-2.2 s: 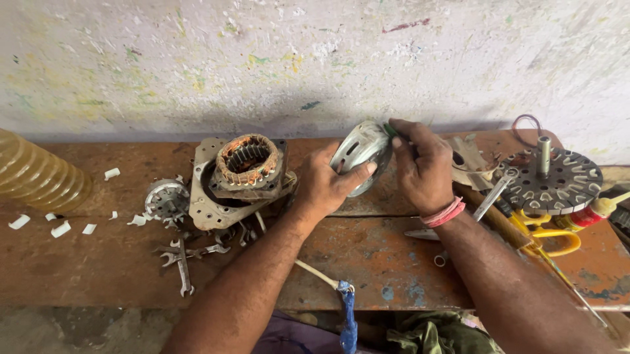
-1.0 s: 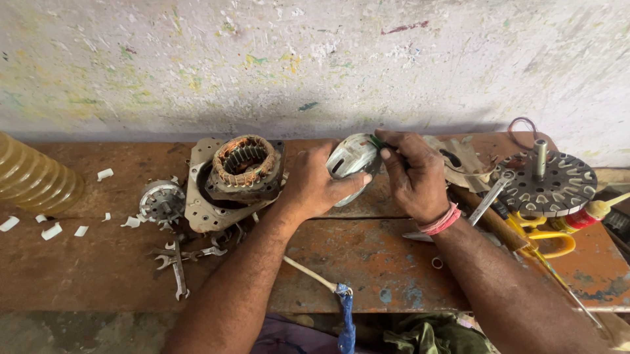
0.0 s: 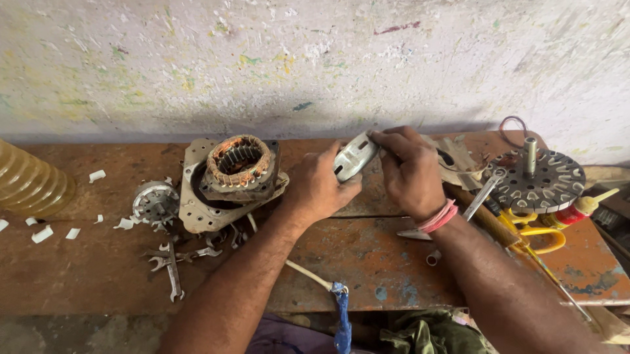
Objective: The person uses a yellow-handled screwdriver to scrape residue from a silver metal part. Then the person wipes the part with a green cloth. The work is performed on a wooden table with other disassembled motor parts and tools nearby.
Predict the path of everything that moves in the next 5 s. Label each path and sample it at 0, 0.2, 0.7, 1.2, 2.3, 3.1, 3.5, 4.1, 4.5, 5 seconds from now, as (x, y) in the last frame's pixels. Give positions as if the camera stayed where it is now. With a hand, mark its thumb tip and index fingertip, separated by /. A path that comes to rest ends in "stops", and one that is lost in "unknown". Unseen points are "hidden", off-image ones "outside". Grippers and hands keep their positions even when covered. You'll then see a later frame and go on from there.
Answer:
right hand: (386, 149)/(373, 134) (366, 165)/(348, 155) (364, 169)/(346, 154) (368, 165)/(352, 148) (378, 161)/(363, 147) (360, 171)/(351, 163) (371, 167)/(356, 151) (375, 154)/(369, 145) (365, 156)/(360, 140) (383, 147)/(371, 132)

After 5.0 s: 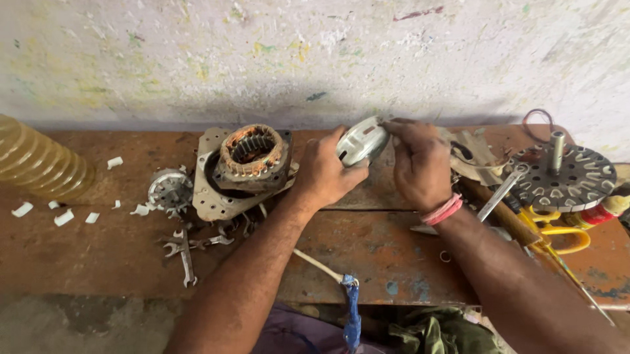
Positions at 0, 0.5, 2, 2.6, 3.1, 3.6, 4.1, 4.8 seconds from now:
silver round motor end cover: (362, 144) (357, 146) (359, 175) (349, 187) (348, 189) (354, 159) (351, 168) (352, 166)
small green abrasive cloth: hidden hidden (391, 147) hidden hidden (386, 140) (392, 147) (375, 129)
left hand: (362, 164)/(354, 144) (358, 166)/(351, 141) (368, 154)/(350, 125) (362, 219)/(352, 145) (350, 219)/(355, 149) (369, 191)/(349, 116) (345, 132)/(335, 120) (346, 126)/(333, 140)
right hand: (392, 138)/(380, 122) (392, 135)/(379, 123) (390, 154)/(397, 153) (381, 170)/(386, 165) (373, 173)/(369, 163) (382, 150)/(387, 133) (385, 158)/(388, 139) (376, 130)/(381, 133)

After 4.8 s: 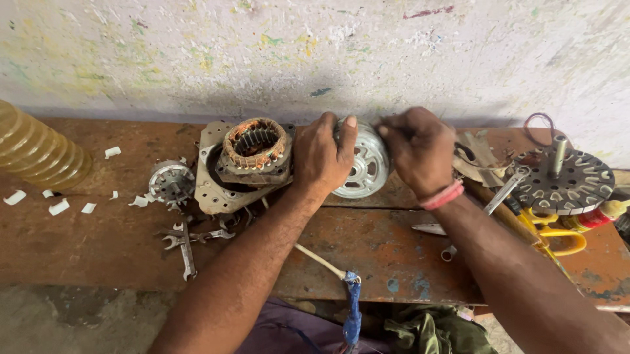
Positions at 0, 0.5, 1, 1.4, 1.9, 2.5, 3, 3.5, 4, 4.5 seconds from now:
small green abrasive cloth: (382, 125) (367, 118) (363, 119) (370, 124) (378, 127) (354, 115) (358, 119) (372, 123) (381, 128) (383, 133)
right hand: (382, 126)/(388, 130) (375, 123)/(384, 128) (371, 123)/(378, 124) (374, 128)/(379, 128) (376, 132)/(382, 133) (360, 120)/(364, 118) (361, 122)/(367, 119) (370, 128)/(377, 130) (378, 131)/(385, 134) (382, 138)/(388, 137)

